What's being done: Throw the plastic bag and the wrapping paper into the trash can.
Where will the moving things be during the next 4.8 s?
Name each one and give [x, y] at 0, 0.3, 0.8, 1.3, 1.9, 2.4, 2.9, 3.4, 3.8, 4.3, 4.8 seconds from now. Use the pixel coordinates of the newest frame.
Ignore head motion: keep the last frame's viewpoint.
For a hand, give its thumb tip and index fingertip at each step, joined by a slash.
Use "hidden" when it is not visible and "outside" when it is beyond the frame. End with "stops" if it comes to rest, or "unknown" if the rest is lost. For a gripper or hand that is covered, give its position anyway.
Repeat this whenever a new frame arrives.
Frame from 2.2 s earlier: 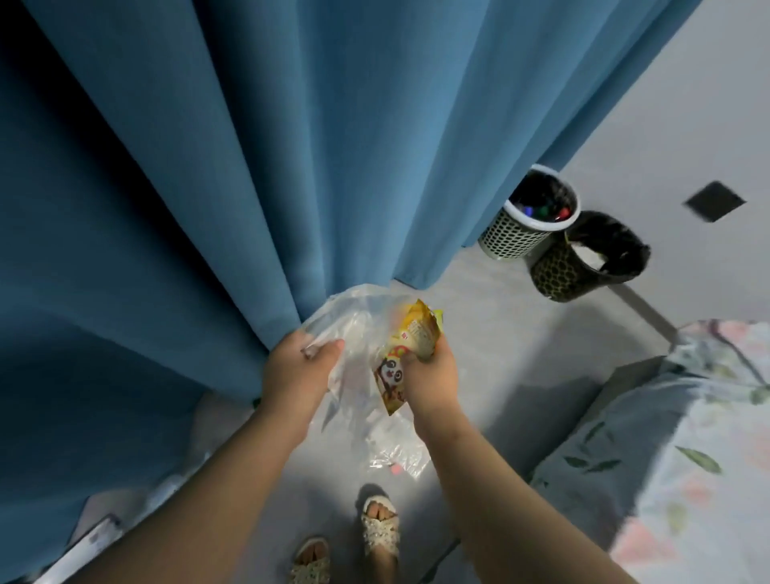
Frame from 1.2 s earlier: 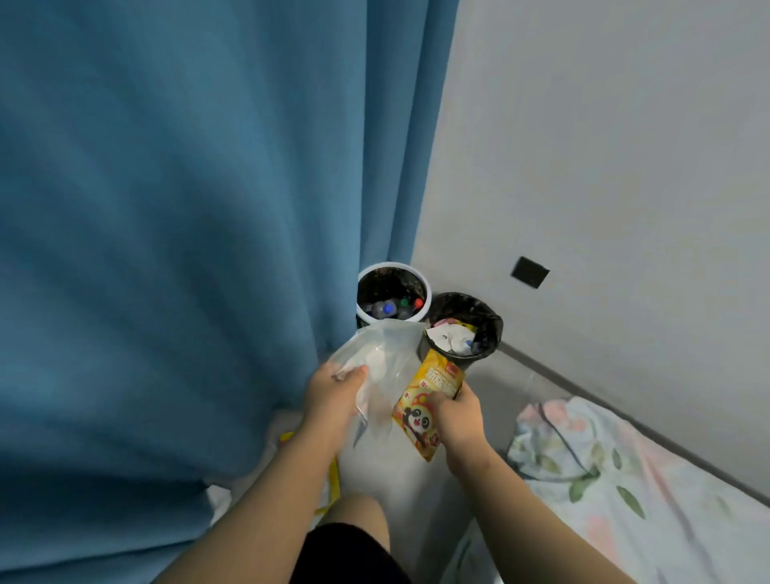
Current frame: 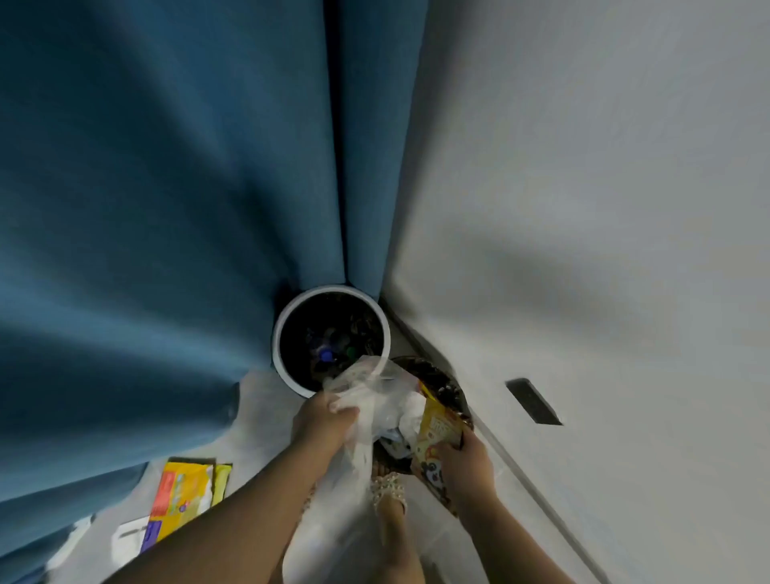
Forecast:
translucent plastic bag: [373, 403] [397, 410] [404, 405] [411, 393] [419, 384] stops
small yellow panda snack wrapper: [437, 443] [446, 427] [436, 414] [437, 387] stops
large yellow printed wrapper: [183, 500] [183, 500] [183, 500] [183, 500] [183, 500] [183, 500] [183, 500] [183, 500] [183, 521] outside outside
left hand: [357, 406]/[348, 399] [384, 402]/[375, 405] [399, 404]/[391, 409] [366, 418]/[361, 418] [223, 541]/[218, 529] outside outside [176, 565]/[165, 570] [179, 567]/outside outside outside
right hand: [439, 450]/[430, 434] [445, 423]/[440, 411] [433, 409]/[433, 403] [396, 423]/[396, 412] [264, 505]/[257, 490] outside outside [185, 515]/[186, 491] [206, 482]/[213, 473] [160, 531]/[166, 523] outside

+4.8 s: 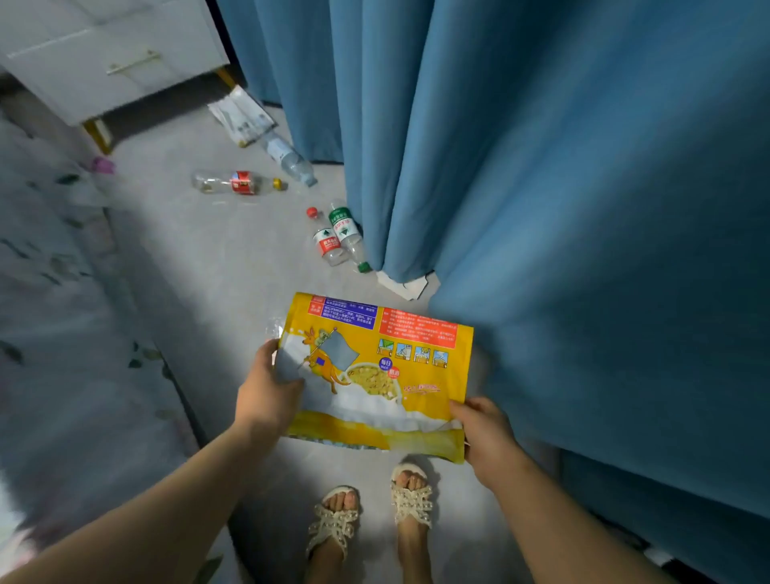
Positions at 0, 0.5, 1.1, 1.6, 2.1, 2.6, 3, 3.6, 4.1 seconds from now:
large yellow printed wrapper: [373, 376] [464, 474] outside outside outside outside outside outside outside
left hand: [298, 379]/[280, 339] [381, 451]/[369, 389] outside outside outside outside outside outside outside
right hand: [443, 403]/[446, 402] [530, 539]/[535, 541] outside outside outside outside outside outside outside

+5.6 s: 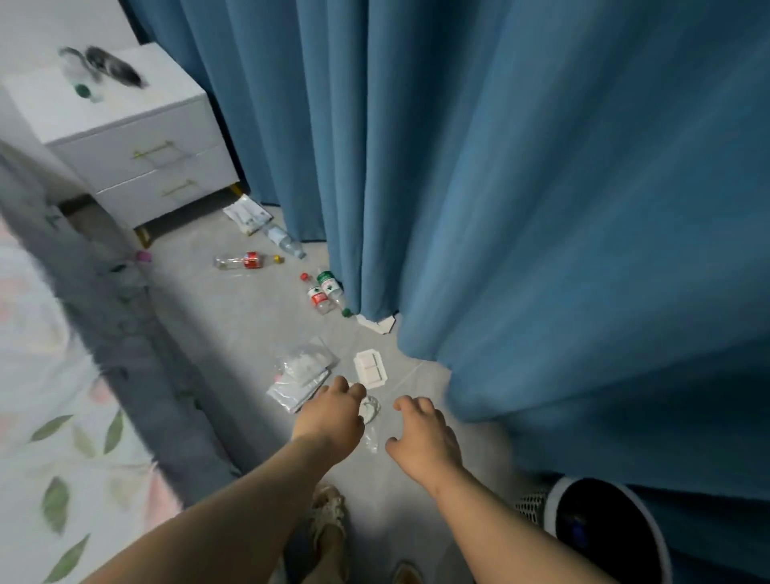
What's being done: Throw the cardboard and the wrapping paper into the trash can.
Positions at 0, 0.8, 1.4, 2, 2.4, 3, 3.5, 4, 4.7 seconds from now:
crumpled white wrapper with green ribbon: [368, 411] [368, 411] [368, 411] [345, 405] [339, 391] [315, 385] [329, 383] [323, 393] [324, 399]
small white card: [340, 390] [340, 390] [340, 390] [334, 388] [328, 373] [338, 367] [317, 366] [309, 374] [310, 383]
white molded cardboard insert: [371, 368] [371, 368] [371, 368] [371, 368] [371, 368] [371, 368] [371, 368] [369, 352] [354, 366]
left hand: [359, 410]/[363, 385] [296, 362]/[290, 349] [324, 402]/[320, 391] [333, 404]/[320, 388] [332, 389]/[326, 390] [298, 392]/[298, 385] [316, 378]/[315, 376] [309, 389]/[309, 382] [311, 396]/[311, 388]
right hand: [390, 431]/[393, 398] [341, 352]/[337, 338] [350, 402]/[341, 385] [341, 401]/[336, 389] [336, 384]/[337, 381] [339, 370]/[338, 369] [330, 380]/[324, 375] [351, 366]/[353, 349] [350, 381]/[347, 377]

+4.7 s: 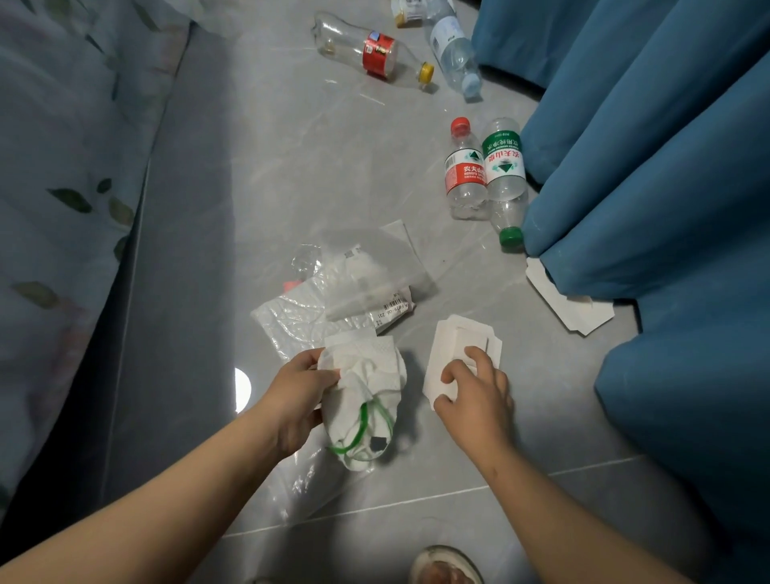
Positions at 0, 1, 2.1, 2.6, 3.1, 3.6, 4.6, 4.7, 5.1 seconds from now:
crumpled white wrapper with green ribbon: [362, 401] [449, 138] hidden hidden hidden hidden hidden hidden hidden
small white card: [355, 341] outside hidden hidden hidden hidden hidden hidden hidden
white molded cardboard insert: [463, 361] [487, 168] hidden hidden hidden hidden hidden hidden hidden
left hand: [338, 375]/[347, 358] [368, 180]/[386, 144] unknown
right hand: [443, 394]/[442, 380] [591, 76]/[494, 138] unknown

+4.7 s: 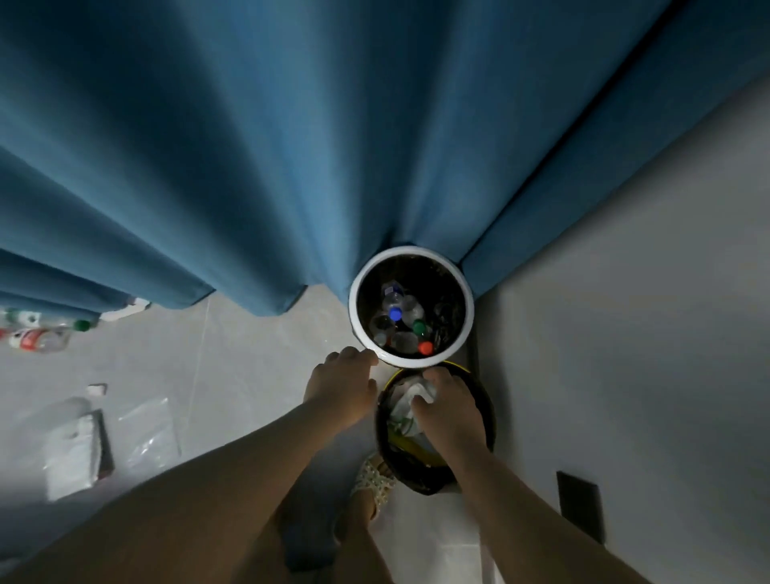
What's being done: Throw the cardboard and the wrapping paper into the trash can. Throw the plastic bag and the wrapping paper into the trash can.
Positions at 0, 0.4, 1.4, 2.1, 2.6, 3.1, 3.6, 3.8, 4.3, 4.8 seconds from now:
white padded plastic mailer: [72, 455] [72, 455] [72, 455] [72, 455] [72, 455] [59, 455] [59, 456] [54, 456] outside [21, 451]
clear zip plastic bag: [149, 436] [149, 436] [149, 436] [149, 436] [149, 436] [149, 436] [109, 431] [91, 412] [9, 401] [17, 431]
left hand: [373, 373]/[376, 351] [190, 396]/[204, 362] outside outside [102, 472]/[83, 464] [84, 454]/[62, 458] [62, 474]/[59, 457] [31, 480]/[39, 462] outside [27, 454]/[0, 444]
right hand: [417, 393]/[419, 369] [232, 414]/[243, 375] outside [24, 415]/[26, 409] [118, 440]/[87, 435] [131, 434]/[112, 427] [98, 413]/[90, 413] [80, 399]/[69, 397] [15, 378]/[13, 380] [13, 423]/outside

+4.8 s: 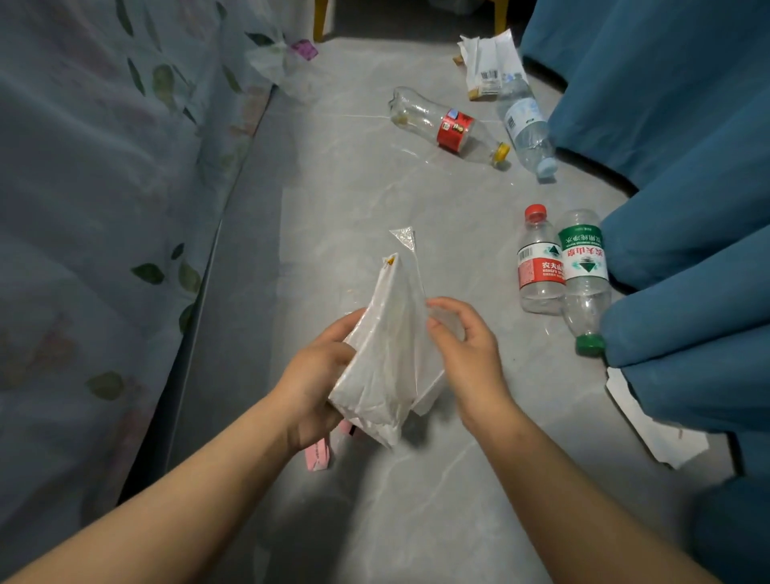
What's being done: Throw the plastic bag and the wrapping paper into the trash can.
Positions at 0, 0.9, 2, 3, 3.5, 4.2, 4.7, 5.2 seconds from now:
white padded plastic mailer: [375, 355] [396, 351] hidden hidden hidden hidden hidden hidden
clear zip plastic bag: [423, 349] [413, 335] hidden hidden hidden hidden hidden hidden
left hand: [367, 366]/[389, 313] [386, 349]/[379, 320] unknown
right hand: [428, 318]/[427, 302] [418, 332]/[445, 302] unknown

